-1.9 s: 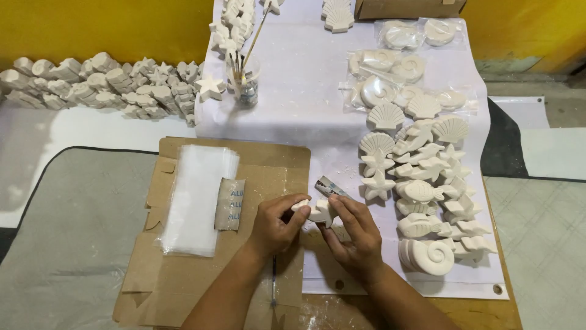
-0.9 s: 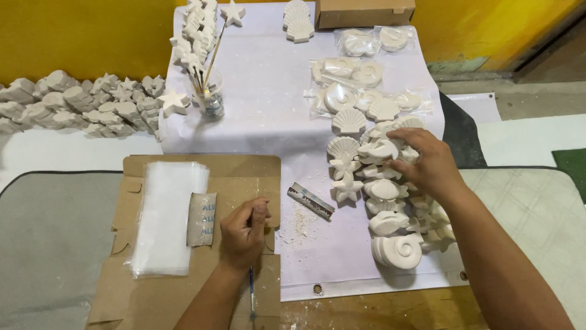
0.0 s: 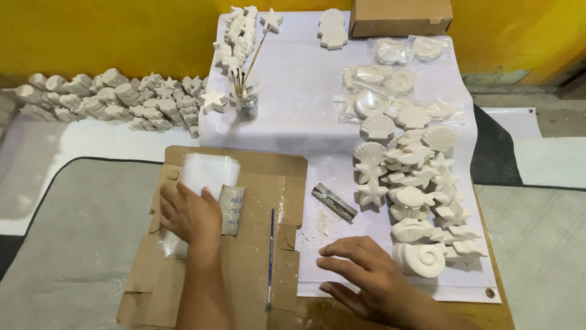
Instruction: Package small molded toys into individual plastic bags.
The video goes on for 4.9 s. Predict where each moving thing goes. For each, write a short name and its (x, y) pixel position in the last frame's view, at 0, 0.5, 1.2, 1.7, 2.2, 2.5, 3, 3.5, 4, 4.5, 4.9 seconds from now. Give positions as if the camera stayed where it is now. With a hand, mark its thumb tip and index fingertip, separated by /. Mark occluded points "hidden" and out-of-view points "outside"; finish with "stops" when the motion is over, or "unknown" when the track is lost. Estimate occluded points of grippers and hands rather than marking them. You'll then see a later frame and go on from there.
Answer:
white plaster scallop shell: (377, 126) (377, 126) (377, 126) (377, 126) (377, 126) (377, 126) (371, 136) (360, 125) (347, 135) (355, 138) (351, 140)
clear plastic bag: hidden (204, 195) (263, 164) (301, 223) (321, 222) (318, 218) (309, 200) (307, 188) (306, 185) (310, 185) (312, 185)
left hand: (204, 191)/(180, 185) (198, 185)/(198, 187) (247, 164)/(251, 157) (316, 200)/(313, 188) (329, 199)/(330, 199) (319, 176)/(316, 176) (311, 169)/(304, 168) (315, 171)/(308, 161) stops
right hand: (321, 285)/(320, 263) (295, 258)/(292, 243) (310, 229)/(310, 216) (330, 208)/(337, 200) (351, 192)/(354, 189) (384, 133)/(388, 129) (377, 152)/(385, 128) (366, 126)/(369, 115) (360, 132)/(357, 129) (368, 129)/(358, 133) (365, 134)/(360, 134)

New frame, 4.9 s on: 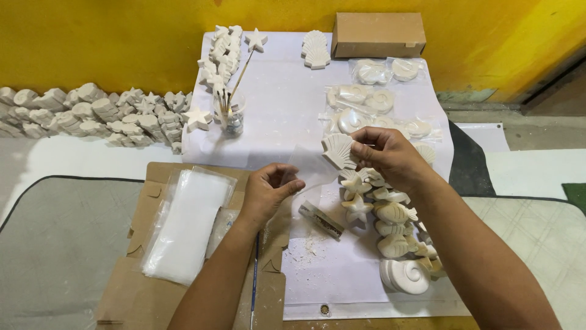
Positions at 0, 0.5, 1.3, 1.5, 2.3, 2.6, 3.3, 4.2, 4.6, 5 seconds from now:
white plaster scallop shell: (340, 150) (329, 155) (314, 169) (312, 168) (312, 177) (308, 174) (304, 201) (315, 200) (318, 195) (318, 173)
clear plastic bag: (301, 195) (307, 196) (310, 214) (310, 213) (319, 219) (319, 217) (310, 199) (311, 167) (334, 164) (337, 154)
left hand: (306, 184)/(297, 170) (310, 188)/(302, 175) (295, 166)/(311, 171) (306, 175)/(310, 172) (308, 174)/(307, 168) (304, 169)/(303, 163) (301, 181)/(301, 173) (326, 230)/(328, 181) (321, 214)/(321, 194) (318, 195)/(312, 186)
right hand: (351, 145)/(346, 145) (339, 154)/(338, 143) (318, 163)/(317, 151) (315, 164)/(318, 153) (325, 163)/(325, 159) (308, 190)/(312, 170) (308, 200)/(307, 188) (322, 155)/(328, 153) (324, 203)/(318, 169) (320, 168)/(324, 166)

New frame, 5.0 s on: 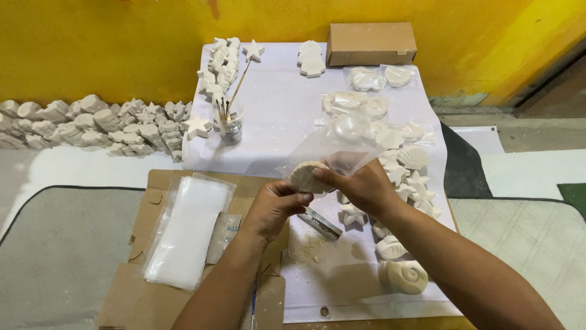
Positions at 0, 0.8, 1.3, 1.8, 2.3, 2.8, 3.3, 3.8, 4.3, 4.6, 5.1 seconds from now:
white plaster scallop shell: (310, 177) (305, 175) (303, 182) (315, 201) (306, 185) (306, 185) (308, 191) (304, 203) (308, 209) (300, 211) (314, 207)
clear plastic bag: (330, 158) (328, 153) (319, 165) (309, 166) (314, 156) (314, 153) (307, 178) (307, 181) (305, 182) (304, 190) (308, 186)
left hand: (312, 198)/(307, 190) (308, 186)/(306, 174) (308, 191)/(307, 180) (320, 198)/(320, 190) (315, 199)/(307, 176) (317, 209)/(317, 197) (321, 214)/(318, 189) (305, 182)/(308, 185) (289, 182)/(266, 152) (286, 182)/(288, 163) (304, 201)/(306, 182)
right hand: (312, 171)/(317, 170) (311, 174)/(324, 186) (321, 166)/(332, 180) (313, 181)/(311, 184) (314, 193)/(320, 180) (316, 190)/(325, 184) (317, 195)/(321, 182) (316, 187)/(318, 187) (328, 188)/(342, 154) (319, 200)/(319, 177) (329, 198)/(325, 183)

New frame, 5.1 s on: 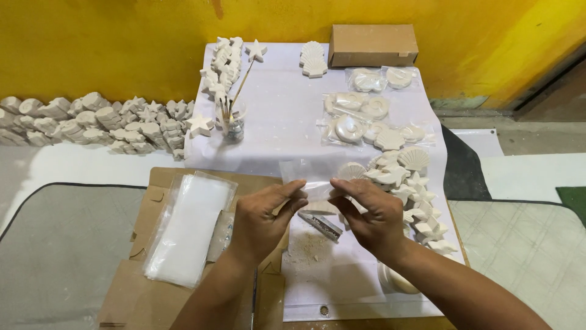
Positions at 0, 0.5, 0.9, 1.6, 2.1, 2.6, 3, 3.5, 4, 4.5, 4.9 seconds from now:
white plaster scallop shell: (317, 207) (320, 210) (307, 204) (315, 204) (321, 202) (319, 205) (308, 216) (310, 202) (306, 207) (309, 215) (303, 214)
clear plastic bag: (311, 186) (317, 187) (312, 180) (313, 187) (318, 194) (318, 195) (310, 202) (313, 196) (312, 198) stops
left hand: (307, 201)/(309, 182) (314, 202)/(310, 169) (309, 193)/(309, 177) (312, 195)/(308, 183) (304, 198)/(302, 183) (307, 188)/(309, 188) (304, 185)/(304, 183) (308, 188)/(311, 180) (300, 183)/(307, 182) (294, 178)/(299, 182) (300, 181)/(299, 184)
right hand: (331, 198)/(328, 183) (334, 197)/(335, 176) (326, 207)/(332, 183) (334, 194)/(332, 183) (333, 186)/(327, 183) (337, 188)/(335, 184) (327, 202)/(324, 195) (330, 193)/(327, 185) (319, 202)/(315, 189) (336, 188)/(334, 178) (323, 207)/(345, 167)

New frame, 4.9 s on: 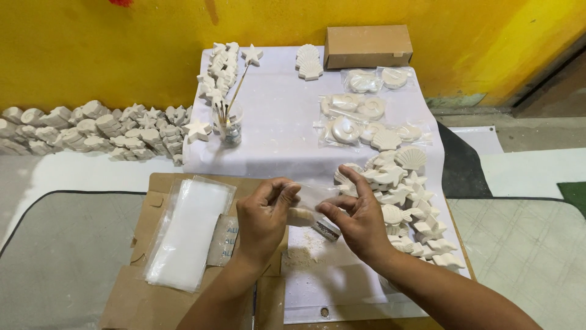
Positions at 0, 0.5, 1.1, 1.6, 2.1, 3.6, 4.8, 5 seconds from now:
white plaster scallop shell: (300, 216) (304, 206) (302, 196) (301, 198) (296, 198) (303, 200) stops
clear plastic bag: (309, 203) (311, 198) (303, 188) (300, 187) (298, 188) (302, 195) (301, 200) (302, 201)
left hand: (296, 184)/(295, 187) (297, 187)/(298, 189) (288, 174)/(286, 178) (291, 177)/(290, 178) (286, 176)/(281, 166) (302, 197)/(293, 178) (288, 186)/(287, 187) (288, 190)/(281, 180)
right hand: (320, 209)/(342, 169) (322, 201)/(338, 187) (321, 179)/(324, 181) (310, 181)/(318, 179) (316, 187)/(319, 159) (315, 195)/(312, 187) (316, 195)/(313, 185) (317, 196)/(312, 190)

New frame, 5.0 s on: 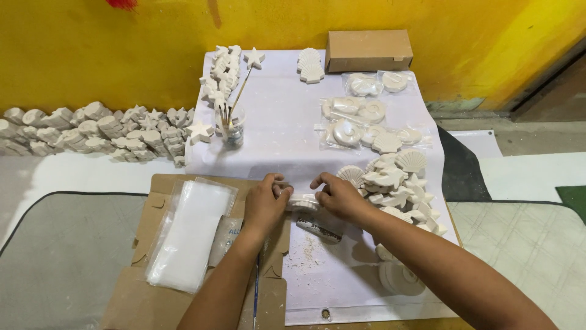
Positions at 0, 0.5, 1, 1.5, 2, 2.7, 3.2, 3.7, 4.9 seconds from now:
white plaster scallop shell: (303, 204) (306, 207) (304, 198) (305, 194) (330, 160) (378, 113) (388, 113) stops
clear plastic bag: (303, 201) (306, 205) (304, 196) (305, 192) (327, 160) (376, 113) (387, 113) stops
left hand: (290, 190)/(283, 180) (300, 209)/(302, 200) (302, 202)/(299, 193) (296, 184)/(294, 186) (291, 177)/(290, 180) (273, 179)/(271, 176) (267, 181)/(259, 179) (212, 206)/(170, 194) (201, 201)/(169, 190)
right hand: (318, 195)/(313, 190) (319, 197)/(313, 202) (308, 204)/(311, 195) (310, 193)/(309, 189) (336, 160)/(335, 156) (380, 106)/(390, 108) (390, 108)/(403, 103) (321, 141)/(328, 122) (221, 205)/(225, 184)

